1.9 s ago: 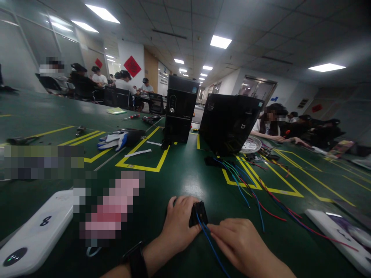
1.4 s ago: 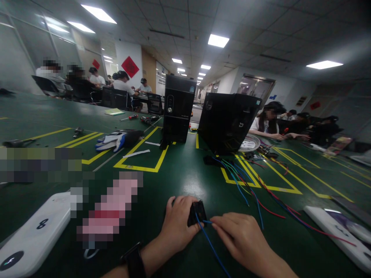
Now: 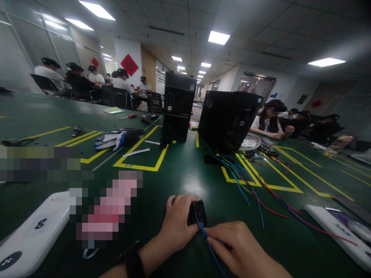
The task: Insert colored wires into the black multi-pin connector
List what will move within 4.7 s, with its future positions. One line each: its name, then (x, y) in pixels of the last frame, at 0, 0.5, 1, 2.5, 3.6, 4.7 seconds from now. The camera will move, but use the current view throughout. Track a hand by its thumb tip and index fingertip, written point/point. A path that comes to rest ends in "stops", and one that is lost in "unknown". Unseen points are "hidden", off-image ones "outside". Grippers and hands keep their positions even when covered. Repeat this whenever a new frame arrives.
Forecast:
blue wire: (206, 233) (207, 226) (211, 224) (233, 167) hidden hidden
blue wire: (212, 250) (212, 250) (212, 250) (212, 250) (212, 250) (203, 236)
right hand: (211, 240)/(205, 246) (215, 229)/(206, 228) (219, 228)/(212, 229) (224, 152)/(223, 152) (212, 159)/(212, 156) (200, 212)/(201, 218)

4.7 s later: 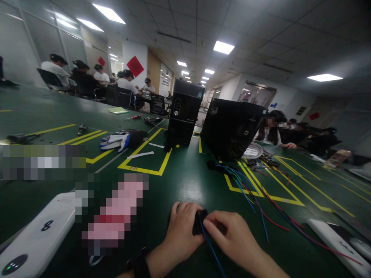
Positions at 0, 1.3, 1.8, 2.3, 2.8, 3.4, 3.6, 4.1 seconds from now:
blue wire: (212, 247) (215, 230) (217, 234) (203, 224) (207, 221) (204, 225) (208, 222) (204, 226)
right hand: (206, 221)/(206, 228) (213, 229)/(206, 226) (215, 231)/(206, 231) (211, 235)/(202, 229) (218, 229)/(210, 226) (215, 237)/(205, 233) (218, 230)/(210, 227) (214, 235)/(206, 232)

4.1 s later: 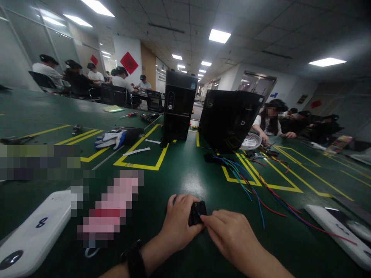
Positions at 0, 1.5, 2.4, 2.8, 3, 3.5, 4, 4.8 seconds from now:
blue wire: (200, 215) (202, 216) (208, 205) (239, 200) (240, 187) hidden hidden hidden
right hand: (209, 224)/(201, 221) (212, 223)/(204, 221) (217, 214)/(209, 210) (230, 181)/(226, 176) (230, 166)/(226, 167) (212, 152)/(212, 150) (210, 155)/(211, 153) (209, 153)/(211, 150)

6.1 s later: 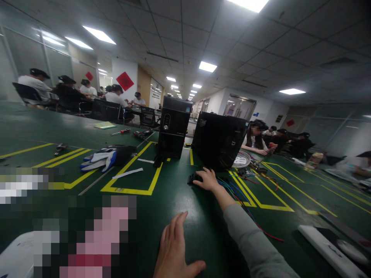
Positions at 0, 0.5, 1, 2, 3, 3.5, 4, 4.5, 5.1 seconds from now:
left hand: (195, 261)/(187, 215) (195, 261)/(188, 217) (196, 257)/(189, 218) (193, 249)/(190, 215) (193, 256)/(196, 236) (194, 257)/(196, 236) stops

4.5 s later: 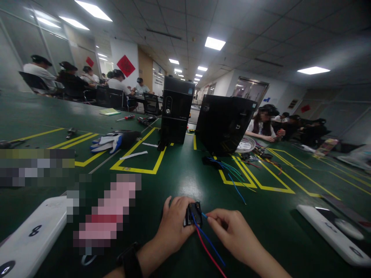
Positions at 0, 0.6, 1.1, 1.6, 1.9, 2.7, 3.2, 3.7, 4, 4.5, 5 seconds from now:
right hand: (209, 218)/(206, 226) (207, 222)/(203, 231) (206, 218)/(204, 228) (210, 218)/(207, 226) (206, 222)/(203, 230) (207, 221)/(203, 229) (211, 217)/(205, 223) (212, 222)/(205, 227) (210, 219)/(202, 218) (211, 225)/(207, 230) (209, 220)/(202, 219)

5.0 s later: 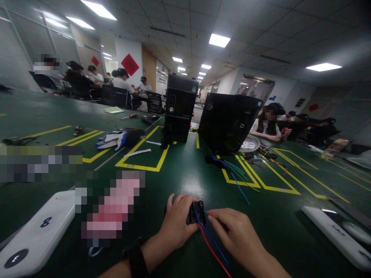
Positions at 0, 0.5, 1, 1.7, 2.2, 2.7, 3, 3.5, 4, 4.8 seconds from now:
right hand: (212, 218)/(204, 217) (214, 222)/(207, 218) (212, 222)/(207, 224) (212, 224)/(207, 225) (210, 222)/(204, 220) (215, 220)/(209, 220) (215, 217)/(209, 215) (208, 225)/(203, 227) (205, 225)/(202, 234) (213, 219)/(208, 224)

